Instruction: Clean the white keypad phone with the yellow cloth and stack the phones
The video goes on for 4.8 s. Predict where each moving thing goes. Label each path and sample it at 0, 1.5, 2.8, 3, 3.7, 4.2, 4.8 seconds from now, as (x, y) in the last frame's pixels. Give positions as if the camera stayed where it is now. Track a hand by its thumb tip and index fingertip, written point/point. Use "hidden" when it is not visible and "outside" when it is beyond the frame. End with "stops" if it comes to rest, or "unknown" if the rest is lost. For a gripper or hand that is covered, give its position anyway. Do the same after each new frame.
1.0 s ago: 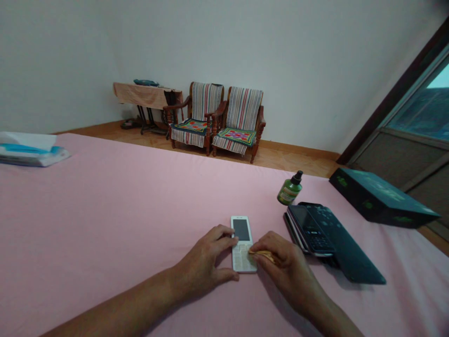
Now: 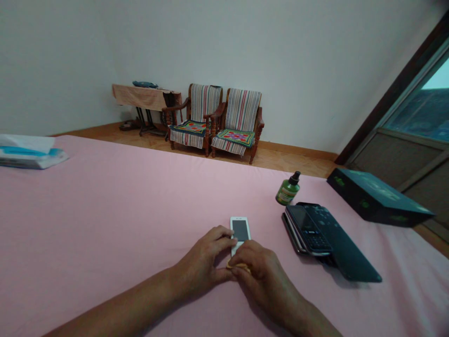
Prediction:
yellow cloth: (239, 267) (253, 257) (265, 275) (258, 247) (240, 246) (237, 270) (247, 281)
left hand: (242, 281)/(245, 249) (238, 281)/(244, 246) (237, 281)/(243, 245) (237, 281)/(244, 246) (236, 281)/(243, 240) (241, 280)/(248, 252) (245, 290)/(246, 248)
right hand: (239, 266)/(234, 274) (254, 257)/(248, 264) (261, 273)/(254, 276) (253, 248)/(248, 249) (239, 246)/(232, 249) (239, 271)/(234, 284) (250, 279)/(243, 289)

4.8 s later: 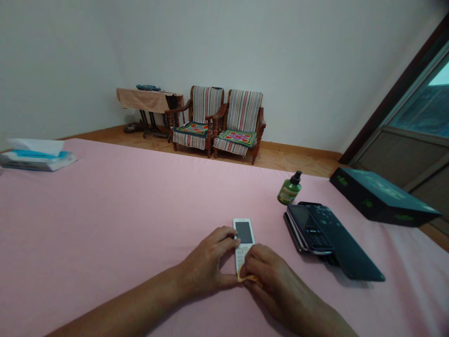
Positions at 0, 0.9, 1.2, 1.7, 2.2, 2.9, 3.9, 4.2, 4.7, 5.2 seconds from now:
white keypad phone: (244, 243) (244, 247) (247, 246) (247, 245) (243, 240) (239, 241) (242, 242) (252, 228) (241, 239) (237, 236)
yellow cloth: (249, 279) (271, 262) (272, 262) (270, 260) (277, 239) (253, 236) (266, 226) (244, 254) (267, 227) (263, 228)
left hand: (246, 287)/(248, 247) (240, 284)/(245, 244) (239, 281)/(248, 246) (234, 275)/(246, 258) (230, 259)/(236, 260) (228, 256)/(232, 263) (228, 259)/(233, 262) (228, 257)/(233, 262) (226, 252)/(232, 249) (222, 245)/(226, 244)
right hand: (251, 278)/(245, 287) (261, 260)/(258, 261) (255, 256)/(258, 258) (253, 250)/(256, 255) (268, 226)/(266, 227) (248, 233)/(240, 235) (260, 222)/(256, 222) (241, 248)/(229, 247) (264, 217)/(259, 218) (261, 225)/(254, 226)

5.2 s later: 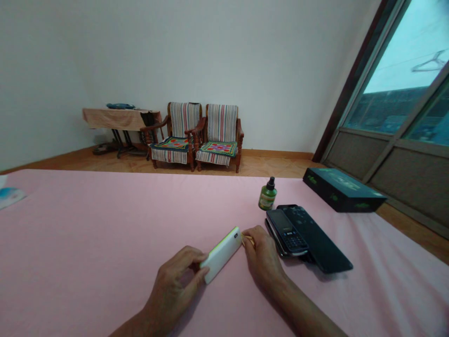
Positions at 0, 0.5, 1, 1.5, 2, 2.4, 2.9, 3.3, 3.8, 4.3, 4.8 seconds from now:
white keypad phone: (221, 255) (222, 252) (222, 247) (219, 243) (224, 248) (225, 249) (229, 251) (225, 253) (227, 247) (226, 252) (218, 253)
yellow cloth: (248, 240) (250, 239) (247, 241) (252, 240) (250, 253) (254, 248) (254, 231) (239, 246) (225, 261) (247, 235) (240, 256)
left hand: (206, 268)/(210, 266) (202, 264)/(207, 262) (203, 256)/(206, 251) (203, 248)/(204, 246) (213, 259)/(212, 253) (210, 264)/(215, 253) (214, 277)/(220, 274) (216, 276)/(221, 276) (215, 273)/(217, 278) (212, 278)/(215, 280) (206, 273)/(215, 259)
right hand: (246, 237)/(239, 239) (246, 236)/(238, 236) (246, 241)/(240, 246) (244, 227)/(240, 225) (239, 233)/(237, 231) (245, 231)/(242, 229) (248, 227)/(245, 224) (239, 243)/(227, 238) (225, 261)/(212, 257) (245, 233)/(237, 228) (233, 251)/(223, 243)

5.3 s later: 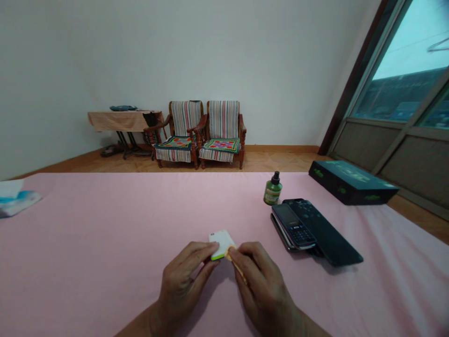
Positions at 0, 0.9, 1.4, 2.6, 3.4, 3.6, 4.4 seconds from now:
white keypad phone: (222, 243) (221, 243) (222, 243) (237, 260) (237, 259) (239, 262) (241, 252)
yellow cloth: (236, 263) (232, 251) (221, 265) (247, 250) (236, 229) (236, 234) (239, 279)
left hand: (215, 261)/(222, 249) (216, 260)/(221, 251) (218, 267)/(227, 259) (226, 288)/(239, 283) (228, 288)/(234, 286) (229, 290)/(235, 287) (230, 286)/(229, 293)
right hand: (240, 266)/(226, 252) (237, 264)/(225, 260) (231, 276)/(216, 273) (245, 249)/(238, 255) (236, 229)/(227, 230) (235, 234)/(226, 234) (243, 283)/(227, 287)

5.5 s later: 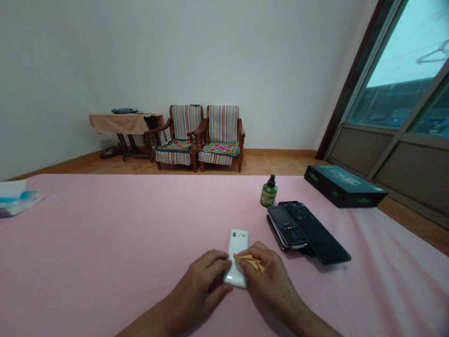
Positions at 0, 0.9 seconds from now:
white keypad phone: (236, 257) (226, 248)
yellow cloth: (250, 261) (242, 222)
left hand: (229, 288)/(238, 272) (220, 280)/(230, 258)
right hand: (242, 261)/(234, 263) (237, 222)/(230, 220)

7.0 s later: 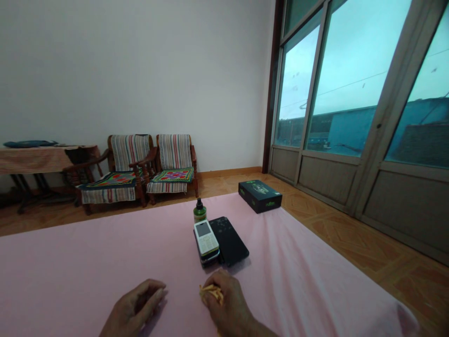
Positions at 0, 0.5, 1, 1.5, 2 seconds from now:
left hand: (169, 290)/(167, 297) (177, 282)/(175, 286) (193, 265)/(191, 261) (210, 254)/(195, 226) (214, 258)/(202, 215)
right hand: (210, 296)/(204, 297) (216, 289)/(208, 291) (216, 292)/(205, 294) (215, 292)/(205, 293) (216, 299)/(204, 298)

